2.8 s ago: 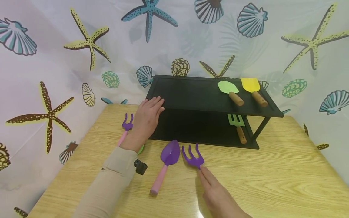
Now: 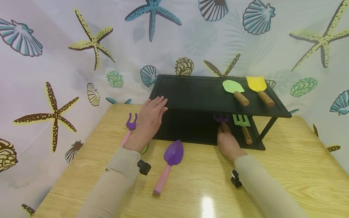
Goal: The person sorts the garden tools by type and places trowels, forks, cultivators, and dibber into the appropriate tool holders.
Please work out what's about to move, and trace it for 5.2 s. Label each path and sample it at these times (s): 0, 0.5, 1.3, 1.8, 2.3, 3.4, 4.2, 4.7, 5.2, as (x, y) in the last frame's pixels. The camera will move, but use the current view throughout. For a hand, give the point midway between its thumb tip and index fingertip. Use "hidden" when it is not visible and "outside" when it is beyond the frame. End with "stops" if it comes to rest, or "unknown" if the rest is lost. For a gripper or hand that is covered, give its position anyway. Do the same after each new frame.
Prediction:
left hand: (168, 104) (169, 104) (169, 104) (168, 104) (168, 104) (167, 122) (175, 169) (175, 176) (169, 169)
right hand: (219, 131) (217, 130) (261, 126) (269, 111) (263, 108) stops

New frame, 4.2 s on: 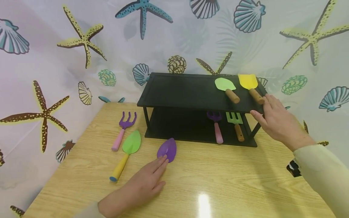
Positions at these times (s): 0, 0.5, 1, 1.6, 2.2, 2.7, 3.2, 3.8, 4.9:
purple trowel with pink handle: (161, 164) (161, 163) (161, 162) (164, 150) (176, 136) (178, 117) (180, 100) (184, 91) (191, 88)
left hand: (168, 167) (167, 174) (161, 167) (164, 157) (175, 148) (177, 130) (181, 111) (189, 100) (197, 94)

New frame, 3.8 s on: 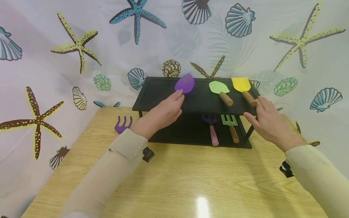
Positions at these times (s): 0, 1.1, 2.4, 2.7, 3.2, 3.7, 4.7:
purple trowel with pink handle: (178, 94) (186, 91) stops
left hand: (183, 103) (192, 97) (165, 92) (151, 104) unknown

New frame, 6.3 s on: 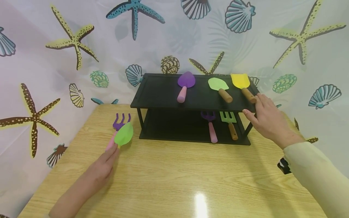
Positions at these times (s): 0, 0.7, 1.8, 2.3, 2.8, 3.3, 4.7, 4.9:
green trowel with yellow handle: (117, 147) (112, 125) (141, 90) (149, 88) stops
left hand: (120, 152) (116, 128) (146, 99) (156, 96) (156, 94) (156, 89) (123, 126) (124, 133)

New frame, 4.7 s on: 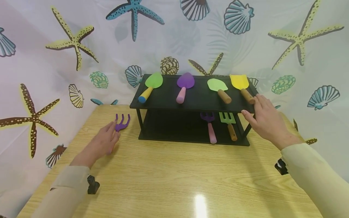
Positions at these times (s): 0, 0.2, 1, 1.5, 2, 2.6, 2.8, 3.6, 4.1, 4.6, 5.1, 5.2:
purple hand rake with pink handle: (116, 133) (116, 133) (117, 131) (113, 130) (111, 129) (110, 139) (115, 142) (145, 142) (158, 131) (170, 124) (178, 120) (179, 120)
left hand: (122, 126) (123, 133) (124, 136) (119, 133) (117, 135) (113, 147) (115, 151) (144, 145) (157, 139) (170, 130) (179, 126) (180, 126)

